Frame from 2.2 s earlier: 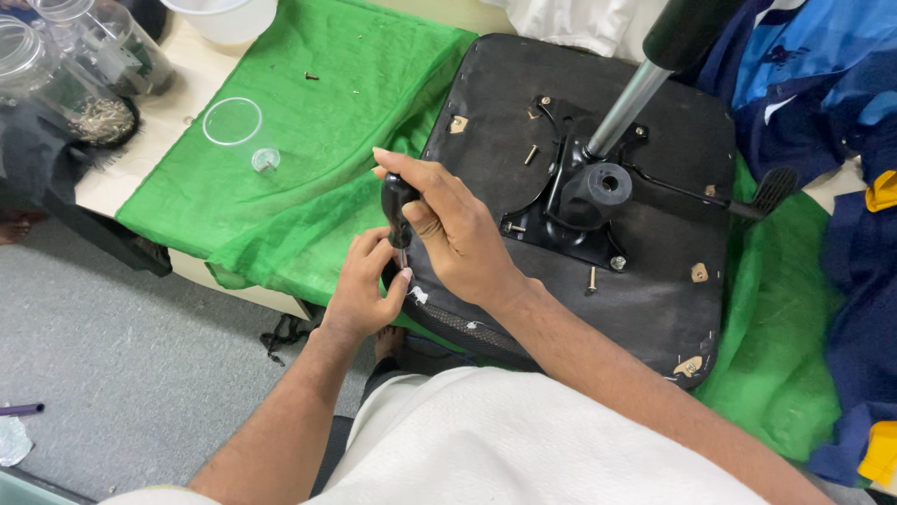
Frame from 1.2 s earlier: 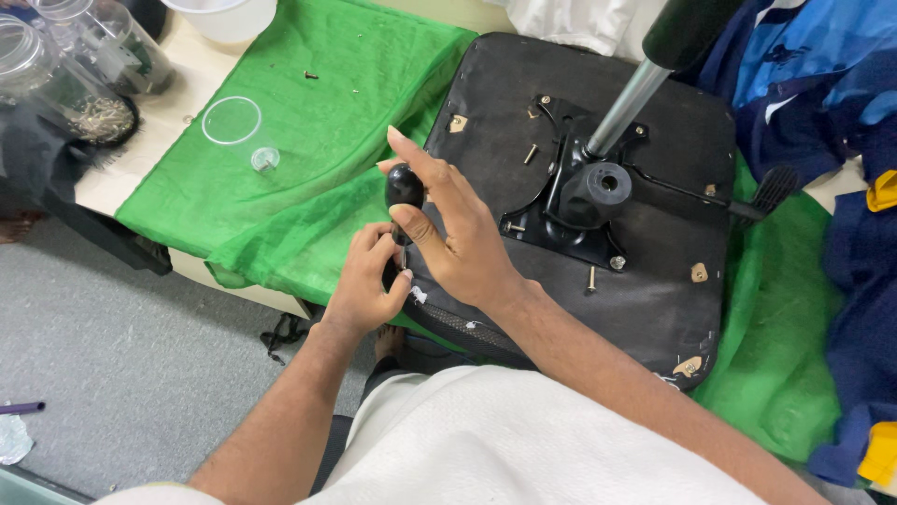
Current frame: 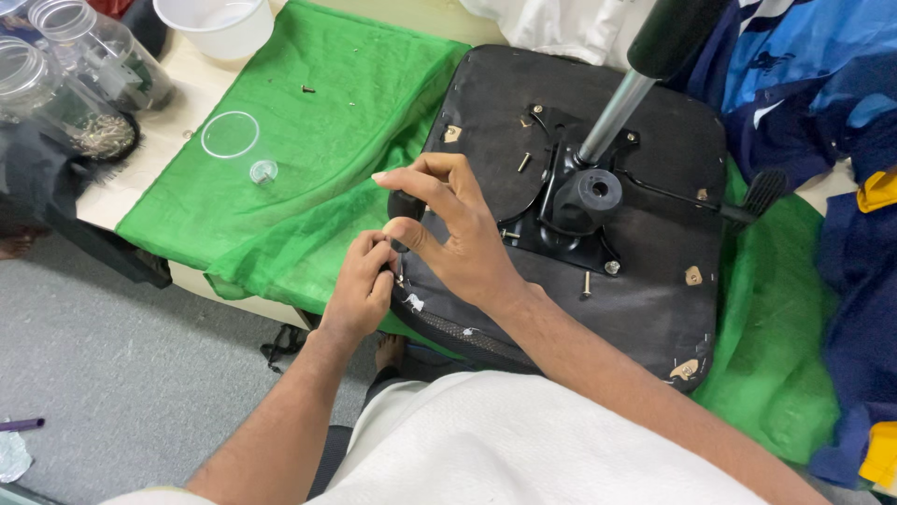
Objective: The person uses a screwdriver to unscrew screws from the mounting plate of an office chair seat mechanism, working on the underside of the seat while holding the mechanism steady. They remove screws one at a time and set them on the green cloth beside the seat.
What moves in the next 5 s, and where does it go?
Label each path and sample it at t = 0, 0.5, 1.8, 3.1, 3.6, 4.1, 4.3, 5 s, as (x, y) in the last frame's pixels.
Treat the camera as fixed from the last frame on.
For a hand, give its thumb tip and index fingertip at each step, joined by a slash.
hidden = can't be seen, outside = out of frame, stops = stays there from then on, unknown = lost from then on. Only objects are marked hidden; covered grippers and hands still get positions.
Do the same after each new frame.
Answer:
black-handled screwdriver: (401, 236) (402, 234) (403, 227) (519, 143) (545, 145) stops
small metal screw: (398, 279) (399, 277) (400, 276) hidden (402, 260) (401, 269) stops
left hand: (385, 276)/(391, 266) (382, 279)/(391, 261) (385, 278)/(393, 260) (401, 281)/(394, 269) (415, 274)/(397, 264) (402, 281)/(403, 265) stops
right hand: (391, 225)/(382, 172) (393, 223)/(394, 164) (406, 208)/(397, 163) (514, 121)/(553, 95) (562, 104)/(592, 97) (566, 110)/(583, 108) stops

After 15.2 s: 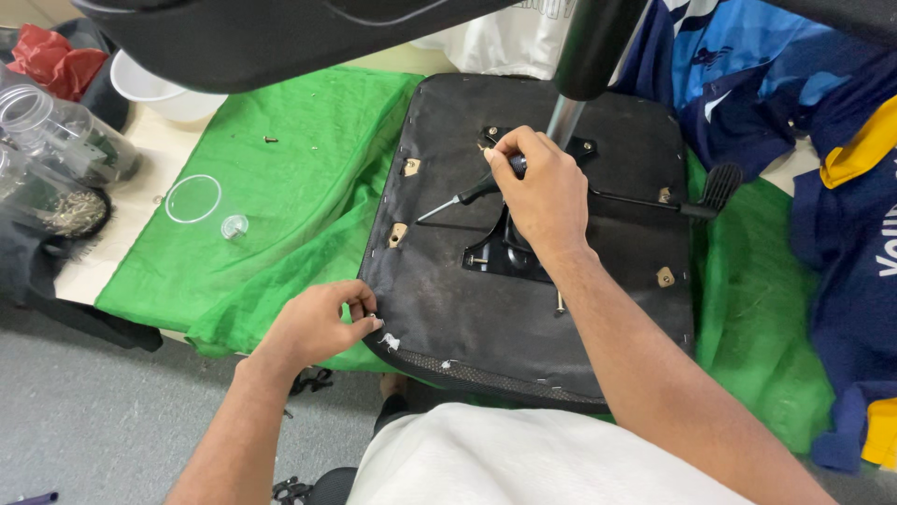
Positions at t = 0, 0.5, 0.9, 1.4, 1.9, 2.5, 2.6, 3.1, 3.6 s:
left hand: (376, 323)/(367, 313) (389, 334)/(380, 317) (380, 318)/(366, 319) (381, 324)/(368, 316) (368, 327)/(370, 315) (371, 302)/(362, 329) (376, 304)/(365, 323) (371, 326)/(367, 302) (380, 305)/(364, 317)

